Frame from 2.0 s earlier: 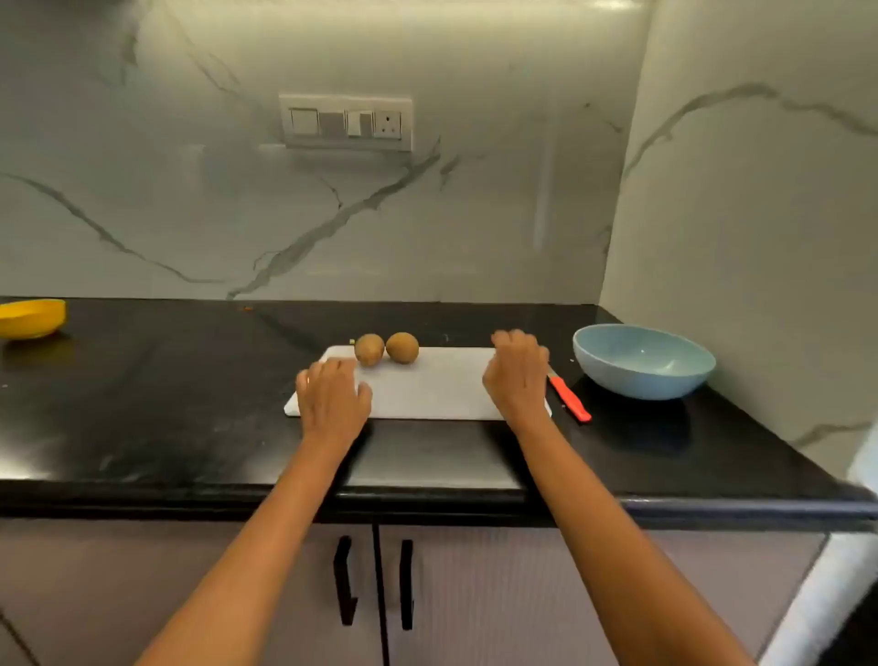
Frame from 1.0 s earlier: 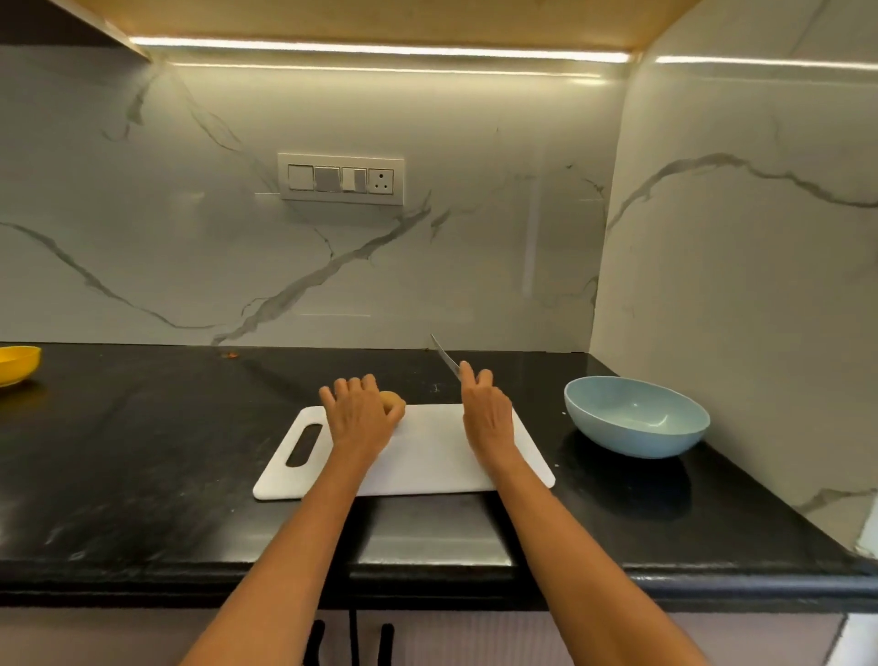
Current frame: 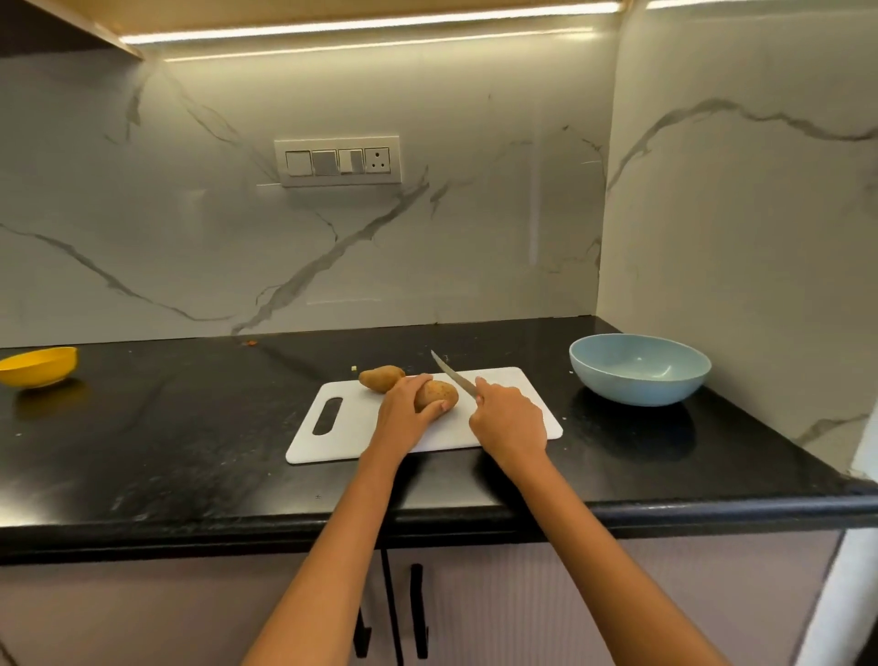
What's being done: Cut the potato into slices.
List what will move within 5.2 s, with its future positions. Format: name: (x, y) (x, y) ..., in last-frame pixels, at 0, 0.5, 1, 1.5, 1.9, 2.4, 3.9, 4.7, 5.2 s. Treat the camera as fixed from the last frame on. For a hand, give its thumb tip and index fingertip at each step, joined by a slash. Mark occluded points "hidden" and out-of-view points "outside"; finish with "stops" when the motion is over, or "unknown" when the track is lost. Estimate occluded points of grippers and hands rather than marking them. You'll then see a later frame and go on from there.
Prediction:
red-handled knife: (466, 384) (464, 391) (458, 391) (477, 399) (463, 385) (460, 390) (459, 390) (458, 411) (461, 379)
right hand: (485, 393)/(477, 372) (476, 402)/(478, 396) (472, 403)/(473, 394) (491, 416)/(493, 403) (477, 396)/(482, 402) (473, 402)/(477, 398) (466, 402)/(474, 399) (469, 421)/(469, 419) (475, 395)/(479, 398)

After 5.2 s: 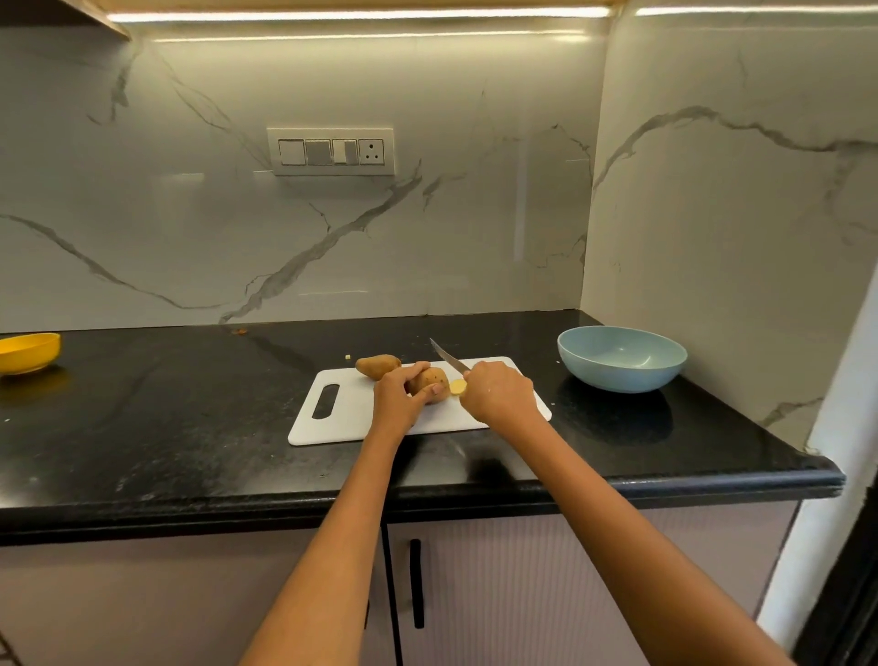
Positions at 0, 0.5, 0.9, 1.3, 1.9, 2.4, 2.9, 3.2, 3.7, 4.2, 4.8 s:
red-handled knife: (458, 365) (444, 371) (454, 382) (463, 393) (453, 376) (449, 376) (454, 391) (457, 408) (451, 365) (443, 377) (437, 382)
right hand: (471, 380)/(474, 383) (454, 382)/(458, 382) (457, 399)/(458, 398) (476, 411)/(477, 414) (464, 391)/(468, 391) (460, 390)/(464, 386) (465, 406)/(465, 403) (469, 420)/(471, 420) (462, 381)/(466, 379) (453, 393)/(459, 386) (454, 399)/(452, 396)

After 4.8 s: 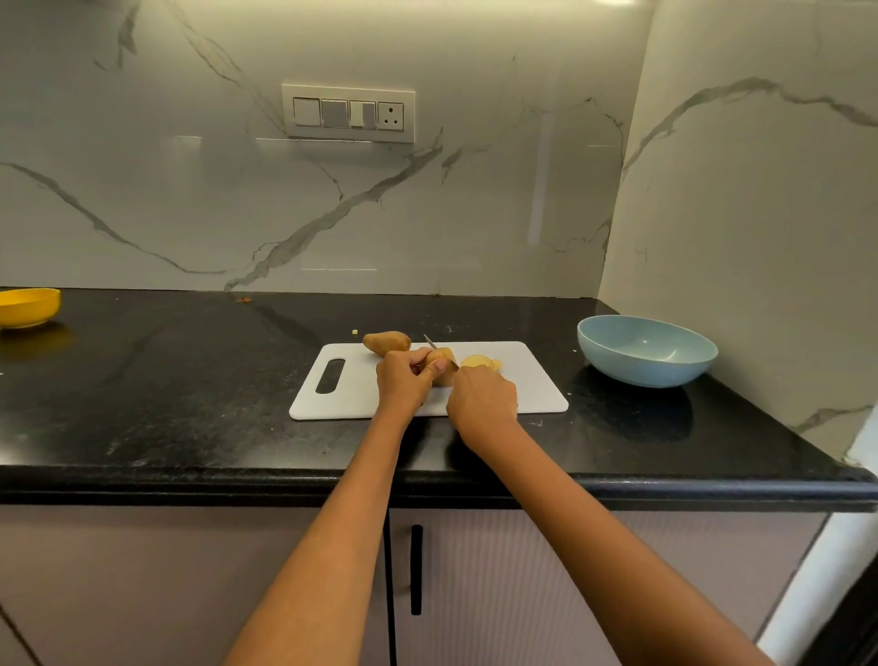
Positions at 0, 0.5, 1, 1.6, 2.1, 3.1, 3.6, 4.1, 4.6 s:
red-handled knife: (450, 363) (459, 379) (475, 338) (480, 319) (480, 323) (445, 367) (440, 371) (457, 364) (442, 364)
round brown potato: (439, 365) (439, 367) (434, 365) (435, 369) (426, 369) stops
left hand: (440, 357)/(429, 347) (438, 365)/(427, 349) (449, 366)/(426, 343) (455, 377)/(432, 350) (434, 384)/(436, 349) (429, 367)/(419, 348) stops
right hand: (467, 381)/(465, 378) (468, 395)/(467, 395) (491, 359)/(489, 361) (488, 331)/(492, 348) (487, 334)/(492, 351) (453, 385)/(456, 384) (446, 385)/(448, 384) (469, 385)/(472, 387) (450, 381)/(451, 375)

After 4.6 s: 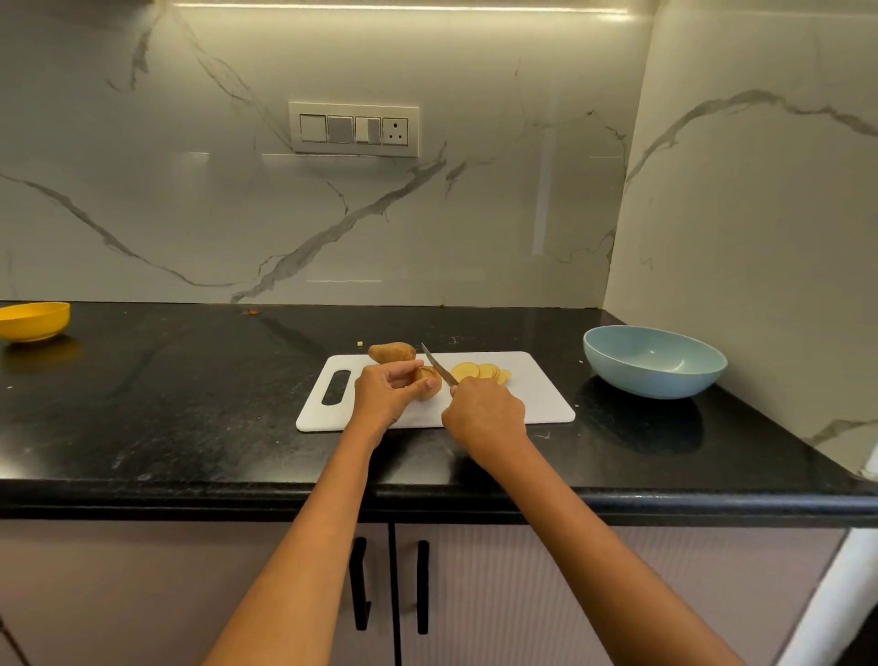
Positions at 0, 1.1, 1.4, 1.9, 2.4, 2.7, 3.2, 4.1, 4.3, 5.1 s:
red-handled knife: (447, 376) (452, 371) (446, 378) (437, 376) (441, 403) (452, 382) (443, 379) (439, 385) (440, 393) (457, 369)
right hand: (455, 394)/(457, 388) (462, 393)/(465, 392) (454, 398)/(458, 398) (446, 398)/(446, 395) (451, 420)/(450, 417) (461, 407)/(462, 405) (452, 405)/(455, 401) (443, 406)/(444, 401) (447, 411)/(453, 408) (472, 394)/(474, 395)

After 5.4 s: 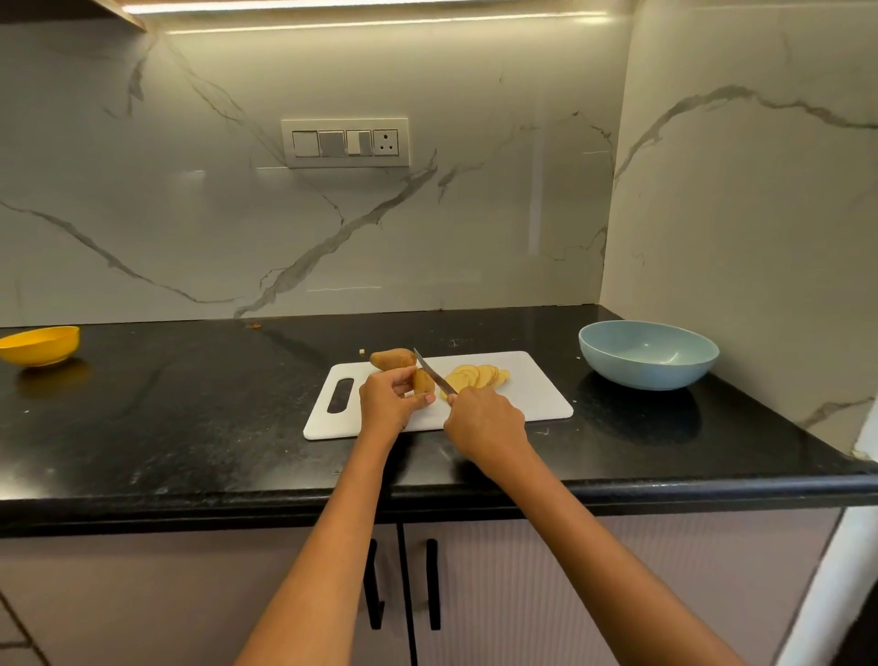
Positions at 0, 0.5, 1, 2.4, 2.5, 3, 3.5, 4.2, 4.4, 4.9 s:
red-handled knife: (442, 383) (435, 377) (437, 381) (438, 385) (439, 387) (435, 382) (429, 383) (443, 403) (472, 343) (509, 332)
left hand: (433, 398)/(414, 367) (432, 393)/(415, 370) (435, 393)/(425, 387) (420, 367)/(417, 362) (422, 369)/(418, 362) (419, 369)/(417, 363) (417, 367)/(414, 362) (423, 377)/(395, 359) (426, 382)/(396, 361) (436, 402)/(404, 383)
right hand: (451, 403)/(456, 404) (445, 401)/(446, 393) (449, 405)/(452, 404) (446, 400)/(451, 401) (449, 401)/(453, 405) (444, 398)/(445, 386) (435, 403)/(433, 388) (454, 409)/(460, 411) (485, 353)/(488, 366) (517, 342)/(511, 356)

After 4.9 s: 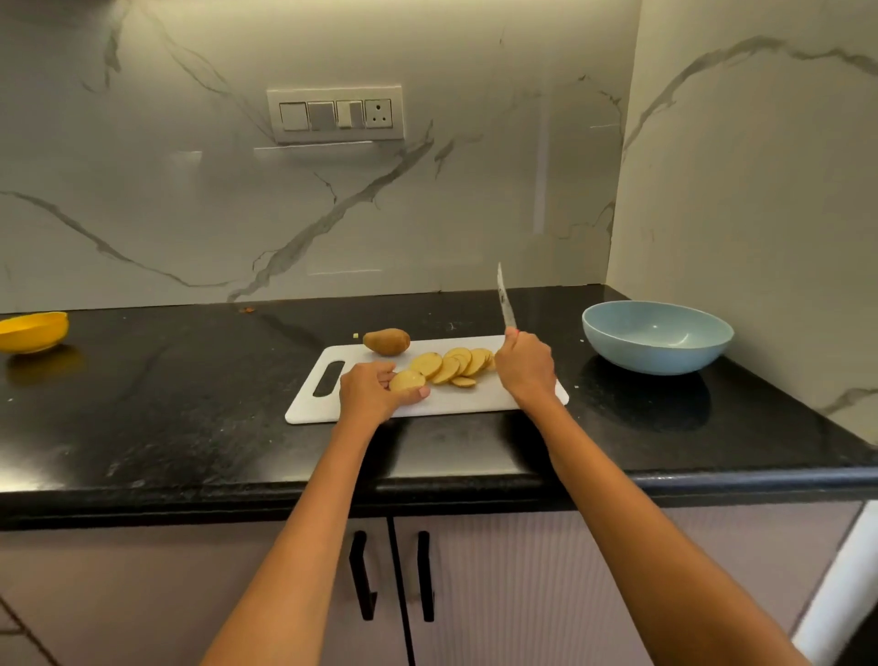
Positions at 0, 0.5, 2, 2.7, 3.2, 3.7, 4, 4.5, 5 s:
red-handled knife: (508, 314) (539, 317) (533, 319) (530, 309) (521, 298) (451, 374) (447, 375) (452, 390) (438, 370)
round brown potato: (407, 382) (437, 382) (492, 356) stops
oblong brown potato: (387, 342) (387, 342) (387, 342) (399, 348) (410, 370) (415, 379) (412, 378) stops
left hand: (430, 389)/(396, 369) (464, 396)/(435, 353) (475, 373)/(468, 336) (415, 346)/(394, 335) (424, 381)/(417, 354) (424, 387)/(413, 355) (427, 378)/(410, 356) stops
right hand: (515, 325)/(510, 339) (544, 328)/(533, 353) (532, 342)/(539, 336) (530, 322)/(536, 328) (528, 312)/(522, 331) (466, 390)/(466, 391) (460, 394)/(460, 395) (463, 405)/(469, 402) (445, 384)/(456, 384)

